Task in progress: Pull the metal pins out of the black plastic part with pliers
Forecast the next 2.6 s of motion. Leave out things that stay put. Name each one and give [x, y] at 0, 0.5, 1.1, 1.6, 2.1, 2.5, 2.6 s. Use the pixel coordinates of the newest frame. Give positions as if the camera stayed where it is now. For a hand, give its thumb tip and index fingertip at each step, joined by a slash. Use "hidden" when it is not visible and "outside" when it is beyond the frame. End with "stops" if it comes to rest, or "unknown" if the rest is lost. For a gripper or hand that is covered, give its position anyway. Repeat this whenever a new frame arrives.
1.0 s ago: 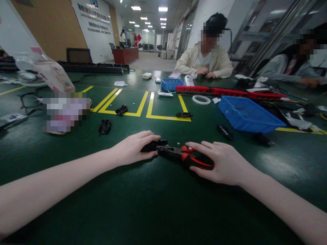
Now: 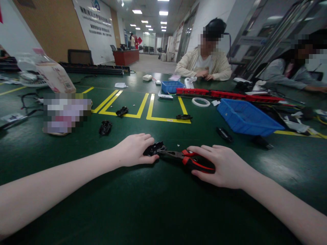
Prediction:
left hand: [158, 155]/[150, 149] [157, 154]/[150, 149] [156, 155]/[150, 149] [156, 153]/[156, 140] [156, 148]/[153, 148] [155, 154]/[158, 142] [155, 154]/[158, 143]

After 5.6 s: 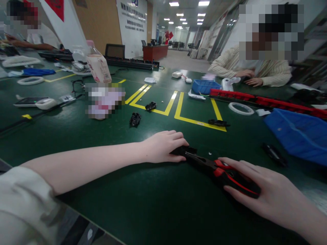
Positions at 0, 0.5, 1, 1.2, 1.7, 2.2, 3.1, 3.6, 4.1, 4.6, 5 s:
black plastic part with metal pins: [183, 151] [184, 151] [183, 151] [184, 151] [188, 153] [190, 153] [189, 152] [191, 153] [186, 155] stops
left hand: [185, 159]/[187, 147] [185, 159]/[187, 146] [184, 159]/[186, 146] [184, 159]/[187, 146] [183, 159]/[188, 153] [182, 159]/[185, 155] [182, 158]/[185, 153] [182, 158]/[191, 152] [181, 157]/[193, 149] [182, 160]/[188, 154] [181, 160]/[188, 154]

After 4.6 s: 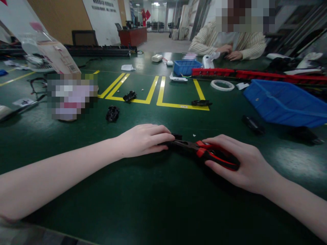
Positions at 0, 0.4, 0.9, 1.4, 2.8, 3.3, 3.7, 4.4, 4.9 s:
left hand: [166, 147]/[173, 139] [165, 147]/[173, 140] [166, 147]/[174, 138] [165, 146]/[174, 132] [165, 147]/[172, 133] [166, 151]/[170, 136] stops

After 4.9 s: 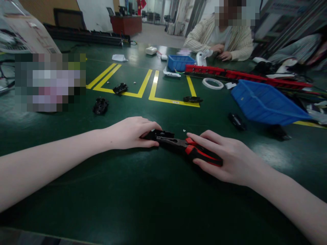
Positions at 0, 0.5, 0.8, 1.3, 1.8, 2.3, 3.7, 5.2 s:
red and black needle-nose pliers: [192, 147] [189, 150] [191, 149] [193, 150] [195, 151] [195, 151] [197, 151] [199, 134]
black plastic part with metal pins: [158, 136] [159, 135] [159, 136] [158, 136] [159, 137] [160, 138] [165, 141] [165, 140]
left hand: [156, 144]/[161, 132] [157, 142]/[162, 131] [157, 142]/[162, 131] [158, 143]/[163, 132] [158, 146]/[163, 133] [160, 148]/[170, 124] [159, 143]/[165, 140] [158, 136]/[158, 136]
right hand: [196, 158]/[188, 135] [194, 160]/[182, 135] [196, 159]/[183, 136] [199, 159]/[185, 137] [201, 160]/[186, 137] [201, 161]/[186, 140] [201, 160]/[187, 136] [202, 143]/[197, 123]

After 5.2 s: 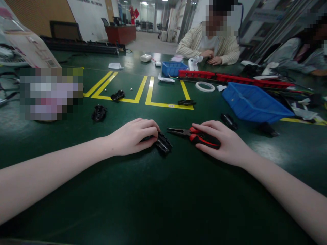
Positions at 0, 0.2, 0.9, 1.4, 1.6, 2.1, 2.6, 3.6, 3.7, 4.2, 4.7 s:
black plastic part with metal pins: [162, 143] [164, 143] [170, 142] [156, 144] [155, 143] [156, 147] [153, 152] [154, 167] [154, 167] [153, 168] [153, 162]
left hand: [155, 139]/[156, 139] [156, 139]/[156, 139] [157, 141]/[159, 142] [162, 153]/[159, 138] [163, 154]/[167, 136] [163, 155]/[160, 143] [165, 162]/[153, 147] [169, 177]/[147, 154] [169, 176]/[147, 153] [169, 179]/[147, 155] [164, 170]/[149, 150]
right hand: [197, 144]/[191, 125] [194, 147]/[191, 122] [163, 143]/[163, 145] [164, 145]/[162, 147] [164, 146]/[162, 148] [170, 149]/[164, 151] [165, 157]/[162, 162] [173, 160]/[169, 166] [173, 161]/[168, 166] [173, 167]/[168, 177] [168, 164]/[163, 169]

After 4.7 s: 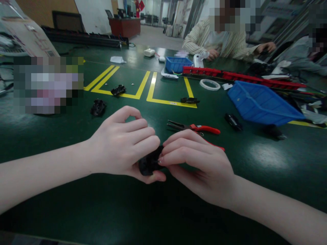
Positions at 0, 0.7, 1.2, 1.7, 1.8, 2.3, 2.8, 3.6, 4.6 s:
red and black needle-nose pliers: [195, 129] [195, 129] [195, 129] [195, 129] [195, 129] [198, 132] [192, 136] [186, 139] [185, 141]
black plastic part with metal pins: [151, 161] [150, 143] [151, 140] [152, 139] stops
left hand: [162, 170]/[148, 148] [159, 151]/[147, 138] [159, 149]/[146, 138] [157, 147]/[145, 136] [156, 147]/[146, 134] [154, 146]/[146, 132] [153, 144]/[153, 131] [153, 143]/[155, 132] [153, 143]/[156, 131]
right hand: [166, 164]/[161, 170] [160, 149]/[157, 150] [162, 143]/[156, 143] [177, 137]/[171, 126] [182, 139]/[183, 120] [190, 139]/[195, 125] [185, 142]/[186, 130] [181, 147]/[183, 135] [181, 146]/[184, 138]

